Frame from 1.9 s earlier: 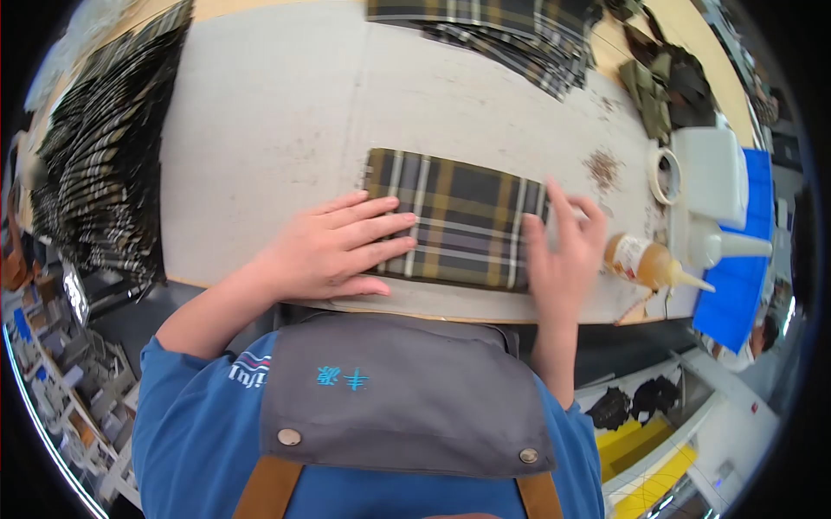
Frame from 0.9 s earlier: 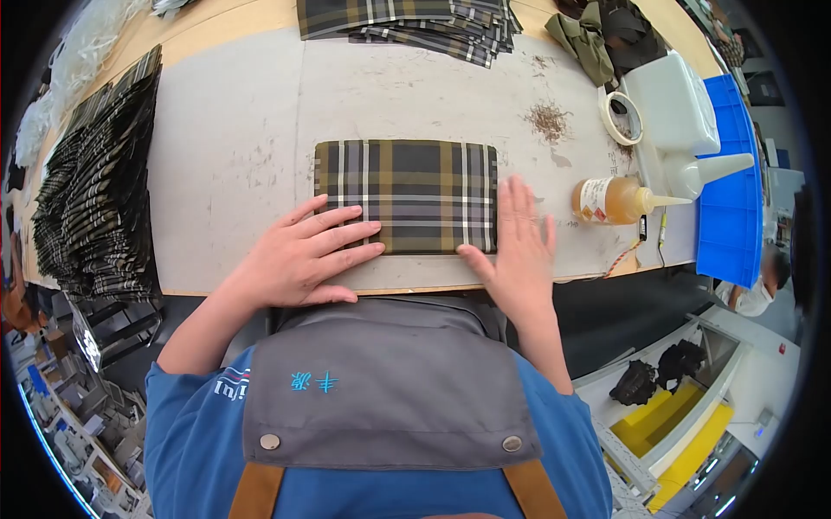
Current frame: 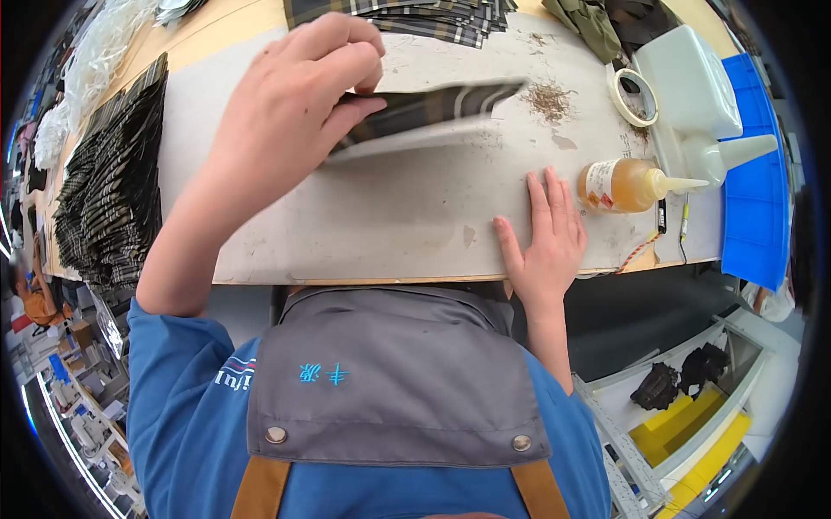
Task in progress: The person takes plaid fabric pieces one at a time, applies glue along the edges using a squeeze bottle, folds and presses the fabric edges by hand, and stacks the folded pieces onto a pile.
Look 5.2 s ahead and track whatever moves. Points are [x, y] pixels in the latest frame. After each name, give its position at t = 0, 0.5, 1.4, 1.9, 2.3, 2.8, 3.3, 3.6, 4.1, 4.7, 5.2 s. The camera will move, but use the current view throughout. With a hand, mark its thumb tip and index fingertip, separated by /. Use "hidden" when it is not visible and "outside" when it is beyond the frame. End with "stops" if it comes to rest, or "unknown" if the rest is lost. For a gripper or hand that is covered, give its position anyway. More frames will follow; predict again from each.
plaid fabric piece: [409, 110] [387, 203] [383, 198] [387, 215] [372, 171] [119, 55] [124, 103] [118, 92] hidden hidden hidden
plaid fabric piece: [351, 6] [351, 6] [351, 6] [351, 6] [351, 6] [351, 6] [351, 6] [351, 6] outside outside outside
left hand: [364, 109]/[355, 94] [433, 262]/[444, 198] [368, 213]/[332, 143] [372, 170]/[367, 118] [350, 116]/[359, 99] [106, 80]/[111, 64] [115, 126]/[119, 116] [114, 100]/[115, 85] [394, 13]/outside outside [357, 28]/[367, 19]
right hand: [498, 218]/[533, 177] [477, 230]/[494, 189] [392, 225]/[413, 150] [453, 211]/[492, 151] [484, 192]/[524, 139] [490, 190]/[514, 146] [498, 189]/[518, 148] [490, 191]/[514, 148] [492, 193]/[513, 153] [490, 195]/[509, 154] [495, 195]/[506, 157]

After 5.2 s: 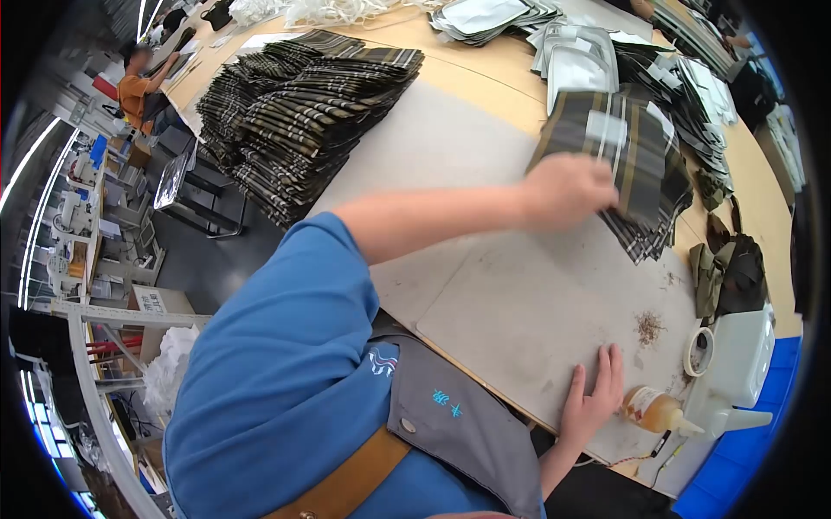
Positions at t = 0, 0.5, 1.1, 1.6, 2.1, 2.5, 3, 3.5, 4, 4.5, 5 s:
plaid fabric piece: [601, 153] [541, 273] [537, 288] stops
amber glue squeeze bottle: [653, 410] [653, 410] [677, 423] [667, 385] [669, 352] [666, 351] [667, 348] [666, 348] [658, 358] [641, 383] [646, 409]
left hand: [595, 208]/[604, 207] [517, 351]/[546, 350] [497, 362]/[529, 368] [562, 335]/[597, 302] [567, 325]/[605, 296] [566, 326]/[605, 295] unknown
right hand: [581, 370]/[604, 351] [625, 414]/[644, 379] [676, 426]/[708, 408] [659, 402]/[679, 342] [672, 357]/[664, 322] [669, 351]/[662, 323] [673, 348]/[666, 321] [671, 350]/[662, 321] [660, 362]/[649, 332] [641, 398]/[628, 354] [646, 440]/[637, 371]

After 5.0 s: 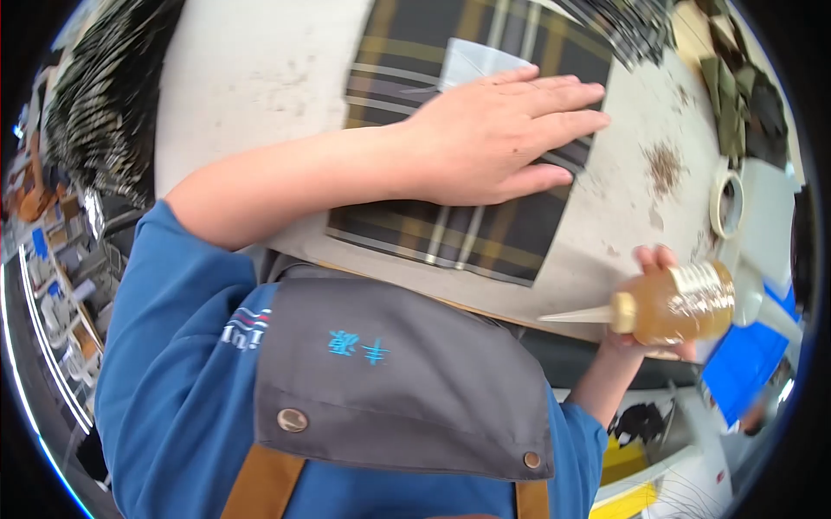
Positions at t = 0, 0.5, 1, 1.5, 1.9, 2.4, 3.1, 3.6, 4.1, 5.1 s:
amber glue squeeze bottle: [675, 305] [646, 161] [501, 36] [494, 47] [494, 76] [458, 156] [543, 106] [521, 147] [611, 377] [567, 381]
left hand: [551, 171]/[601, 116] [354, 51]/[383, 31] [360, 52]/[385, 31] [358, 52]/[384, 32] [355, 51]/[382, 26] [351, 53]/[376, 30] [350, 54]/[375, 30] [354, 54]/[383, 32] [399, 126]/[442, 122] [463, 250]/[510, 268]
right hand: [675, 364]/[658, 240] [664, 245]/[615, 75] [441, 38]/[493, 7] [432, 53]/[487, 13] [439, 94]/[488, 39] [403, 204]/[448, 110] [546, 122]/[523, 64] [529, 174]/[502, 105] [610, 410]/[625, 325] [549, 414]/[587, 317]

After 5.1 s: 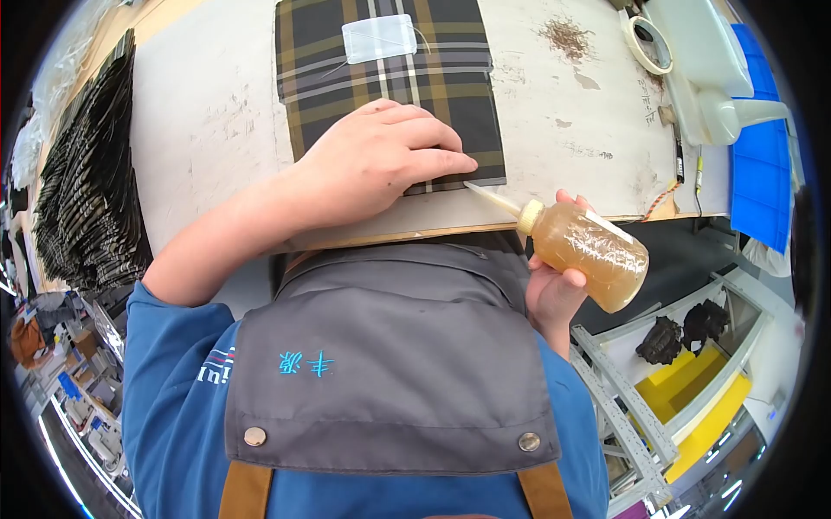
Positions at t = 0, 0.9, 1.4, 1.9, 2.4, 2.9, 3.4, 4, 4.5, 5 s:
amber glue squeeze bottle: [588, 253] [479, 241] [397, 267] [418, 293] [473, 297] [517, 297] [580, 283] [575, 292] [419, 281] [466, 292]
left hand: [417, 169]/[465, 164] [274, 229]/[289, 214] [279, 231]/[294, 213] [279, 230]/[293, 213] [276, 228]/[293, 214] [273, 228]/[294, 212] [273, 227]/[296, 212] [275, 229]/[294, 214] stops
right hand: [583, 282]/[576, 194] [433, 306]/[461, 161] [357, 321]/[362, 193] [366, 330]/[385, 217] [409, 328]/[456, 223] [447, 307]/[509, 218] [515, 319]/[589, 213] [522, 353]/[577, 207] [372, 329]/[386, 206] [409, 346]/[446, 217]

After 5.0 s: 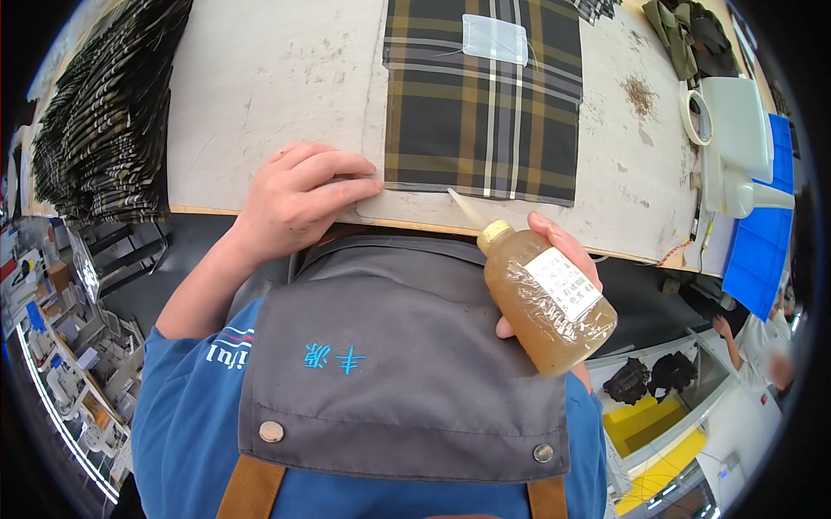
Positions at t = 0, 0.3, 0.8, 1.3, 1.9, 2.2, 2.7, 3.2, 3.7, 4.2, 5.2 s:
plaid fabric piece: [486, 84] [486, 84] [486, 84] [493, 75] [480, 41] [482, 35] [481, 49] [502, 54] [517, 125] [507, 111] [498, 113]
amber glue squeeze bottle: [548, 298] [583, 302] [666, 243] [691, 208] stops
left hand: [345, 198]/[374, 186] [345, 197]/[375, 185] [360, 171]/[398, 155] [517, 161]/[535, 160] [469, 52]/[508, 47] [492, 52]/[526, 48] [488, 62]/[512, 53] [388, 192]/[442, 26] [405, 139]/[412, 120] [415, 78]/[434, 38] [416, 74]/[438, 54]
right hand: [475, 343]/[545, 228] [509, 328]/[589, 237] [689, 263]/[654, 204] [691, 227]/[674, 198] [534, 182]/[566, 110] [385, 207]/[378, 126] [592, 149]/[639, 92] [596, 69]/[614, 58] [616, 182]/[636, 170] [584, 128]/[593, 119] [583, 118]/[587, 99]

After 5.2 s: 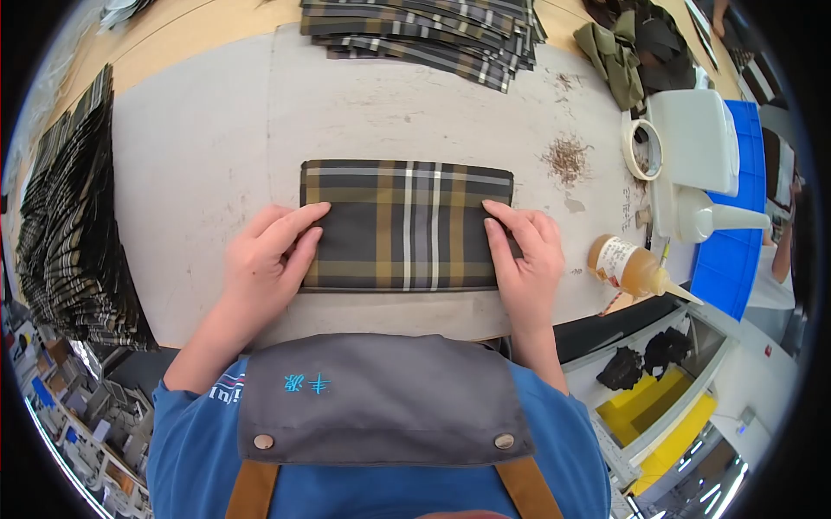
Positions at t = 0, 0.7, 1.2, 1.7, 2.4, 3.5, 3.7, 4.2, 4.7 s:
left hand: [312, 232]/[326, 208] [311, 227]/[320, 202] [311, 231]/[322, 204] [314, 230]/[326, 204] [311, 228]/[327, 202] [336, 223]/[357, 186] [428, 255]/[470, 197] [438, 283]/[478, 214] [437, 282]/[479, 211]
right hand: [490, 224]/[492, 205] [490, 221]/[495, 200] [492, 221]/[495, 199] [490, 223]/[496, 200] [490, 222]/[496, 201] [492, 222]/[497, 200] [492, 225]/[497, 199] [500, 224]/[515, 192] [495, 223]/[501, 191]

